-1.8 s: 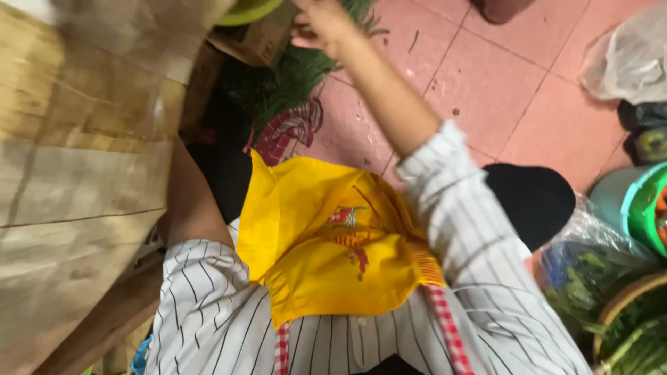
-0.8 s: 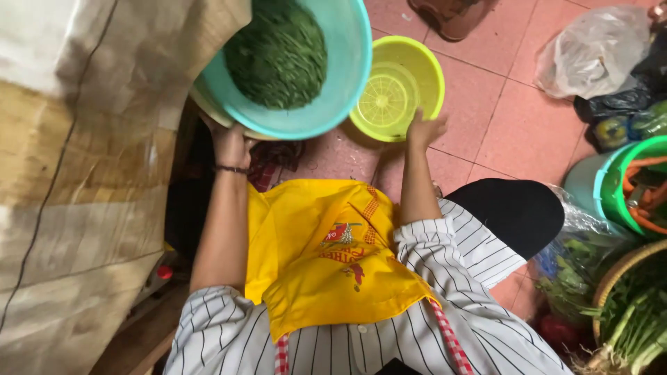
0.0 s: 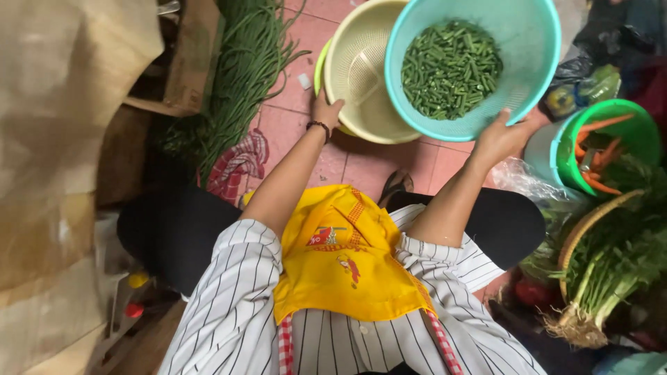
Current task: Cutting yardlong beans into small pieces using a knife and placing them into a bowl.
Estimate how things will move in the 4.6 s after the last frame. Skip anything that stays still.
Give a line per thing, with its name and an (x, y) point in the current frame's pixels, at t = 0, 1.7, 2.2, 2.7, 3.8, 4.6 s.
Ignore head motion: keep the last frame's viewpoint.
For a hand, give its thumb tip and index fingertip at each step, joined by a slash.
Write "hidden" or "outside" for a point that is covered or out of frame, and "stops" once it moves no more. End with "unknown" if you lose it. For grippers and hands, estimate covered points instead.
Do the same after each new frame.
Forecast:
cream plastic colander: (370, 71) (355, 32) stops
teal colander of cut beans: (471, 60) (318, 149) (364, 152) stops
white-handled kitchen knife: hidden hidden hidden (109, 21) (386, 87) (370, 102)
right hand: (506, 109)/(530, 111) (363, 135)/(366, 121) (378, 130)/(385, 112) (375, 150)/(381, 123) (380, 112)/(375, 101) (371, 121)/(367, 110)

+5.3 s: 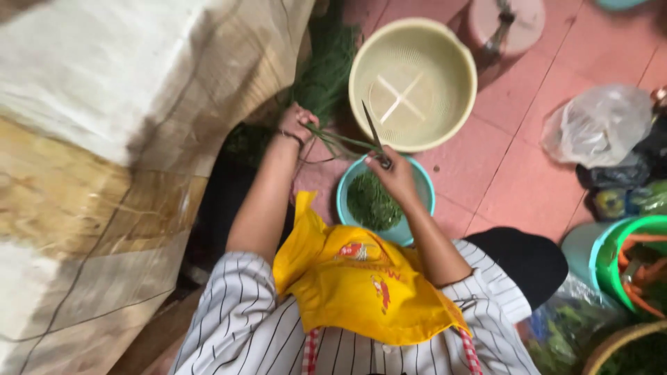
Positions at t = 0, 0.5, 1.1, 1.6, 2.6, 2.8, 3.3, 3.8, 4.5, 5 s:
white-handled kitchen knife: (376, 141) (379, 120) (377, 129) (374, 132) (364, 178) (400, 138) (424, 129) (417, 130) (402, 134) (360, 138)
handful of yardlong beans: (325, 136) (339, 136) (328, 148) (346, 162) (308, 135) (329, 145) (359, 170) (354, 168) (360, 161) (352, 152)
left hand: (300, 101)/(299, 111) (300, 124)/(307, 131) (299, 141)/(305, 144) (348, 173)/(356, 150) (309, 119)/(310, 118) (331, 129)/(333, 132) (365, 158)/(376, 164) (359, 151)/(366, 154) (368, 159)/(368, 150) (352, 153)/(349, 150)
right hand: (370, 160)/(373, 156) (364, 135)/(368, 116) (346, 158)/(362, 123) (352, 159)/(353, 141) (357, 181)/(364, 174) (377, 151)/(380, 154) (396, 141)/(393, 138) (385, 149)/(387, 142) (372, 154)/(372, 147) (372, 151)/(362, 139)

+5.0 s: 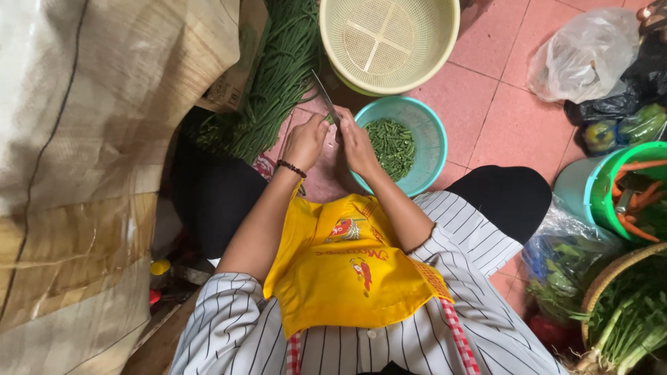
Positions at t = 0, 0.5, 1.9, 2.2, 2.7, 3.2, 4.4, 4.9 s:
white-handled kitchen knife: (330, 106) (329, 105) (312, 112) (309, 116) (314, 114) (338, 142) (424, 124) (401, 117)
handful of yardlong beans: (326, 122) (318, 118) (313, 128) (313, 132) (297, 151) (279, 172) (351, 168) (356, 164)
left hand: (326, 123)/(323, 120) (322, 123)/(317, 118) (314, 128)/(318, 133) (314, 131)/(313, 136) (319, 144)/(315, 145) (300, 113)/(295, 119) (390, 140)/(389, 141) (390, 131)/(387, 142)
right hand: (345, 119)/(333, 107) (339, 116)/(329, 100) (328, 123)/(318, 111) (321, 126)/(317, 120) (326, 126)/(326, 133) (352, 151)/(355, 146) (435, 135)/(430, 122) (408, 127)/(406, 122)

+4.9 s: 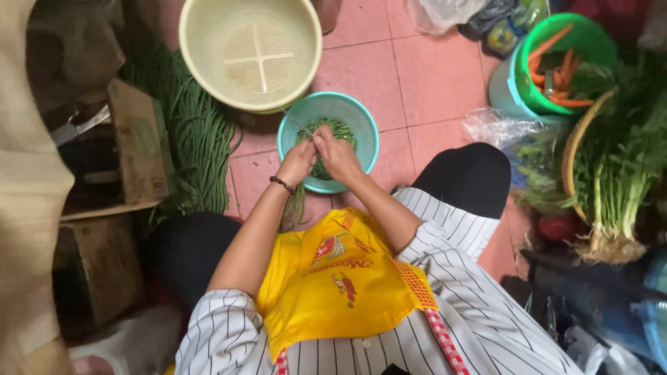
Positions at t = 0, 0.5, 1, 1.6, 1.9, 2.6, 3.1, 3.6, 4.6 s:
white-handled kitchen knife: (307, 131) (317, 123) (343, 109) (328, 116) (311, 121) (323, 117) (331, 117) (310, 123) (312, 121)
handful of yardlong beans: (299, 187) (297, 183) (295, 178) (291, 173) (293, 176) (297, 182) (290, 192) (291, 193) (286, 189)
left hand: (314, 143)/(317, 154) (323, 150)/(322, 150) (318, 145)/(319, 148) (306, 134)/(311, 142) (310, 135)/(314, 140) (318, 140)/(319, 147) (312, 137)/(315, 147) stops
right hand: (317, 137)/(315, 132) (326, 133)/(332, 141) (326, 126)/(329, 131) (336, 121)/(323, 112) (323, 130)/(312, 117) (326, 128)/(329, 127) (336, 121)/(324, 122) (322, 131)/(318, 130) (326, 125)/(319, 119)

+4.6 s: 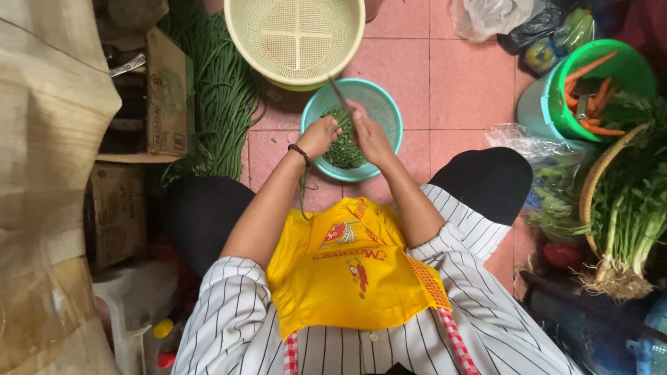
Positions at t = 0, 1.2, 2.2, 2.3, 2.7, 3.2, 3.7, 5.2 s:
white-handled kitchen knife: (345, 104) (371, 102) (367, 101) (368, 100) (336, 110) (336, 103) (351, 109) (360, 102)
handful of yardlong beans: (305, 172) (324, 154) (335, 136) (340, 131) (339, 125) (335, 139) (329, 155) (331, 145)
left hand: (336, 121)/(337, 133) (343, 128)/(350, 134) (345, 125)/(344, 128) (348, 132)/(341, 132) (337, 126)/(338, 130) (343, 131)/(342, 131) (335, 105)/(352, 127) (342, 114)/(344, 123)
right hand: (358, 109)/(351, 104) (353, 116)/(354, 119) (351, 115)/(353, 121) (353, 114)/(356, 119) (350, 114)/(344, 107) (347, 116)/(350, 118) (342, 120)/(341, 117) (346, 112)/(348, 119)

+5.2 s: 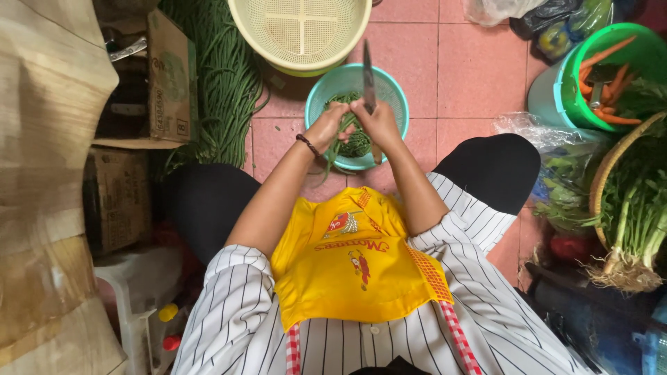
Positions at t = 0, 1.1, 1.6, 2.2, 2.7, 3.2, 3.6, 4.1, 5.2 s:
white-handled kitchen knife: (369, 92) (361, 86) (372, 88) (345, 93) (345, 93) (349, 94) (367, 90) (334, 92) (373, 78)
handful of yardlong beans: (339, 135) (347, 119) (342, 124) (339, 108) (338, 118) (339, 111) (340, 106) (337, 106) (345, 115)
left hand: (350, 104)/(351, 113) (356, 119)/(351, 114) (350, 111)/(356, 123) (342, 106)/(344, 117) (337, 114)/(336, 118) (312, 104)/(300, 85) (341, 114)/(337, 114) (338, 108)/(339, 112) (344, 114)/(346, 125)
right hand: (355, 101)/(356, 109) (363, 93)/(363, 101) (358, 100)/(362, 104) (355, 101)/(345, 96) (356, 100)/(355, 111) (338, 107)/(341, 109) (350, 101)/(352, 106) (346, 107)/(343, 105) (368, 91)/(359, 97)

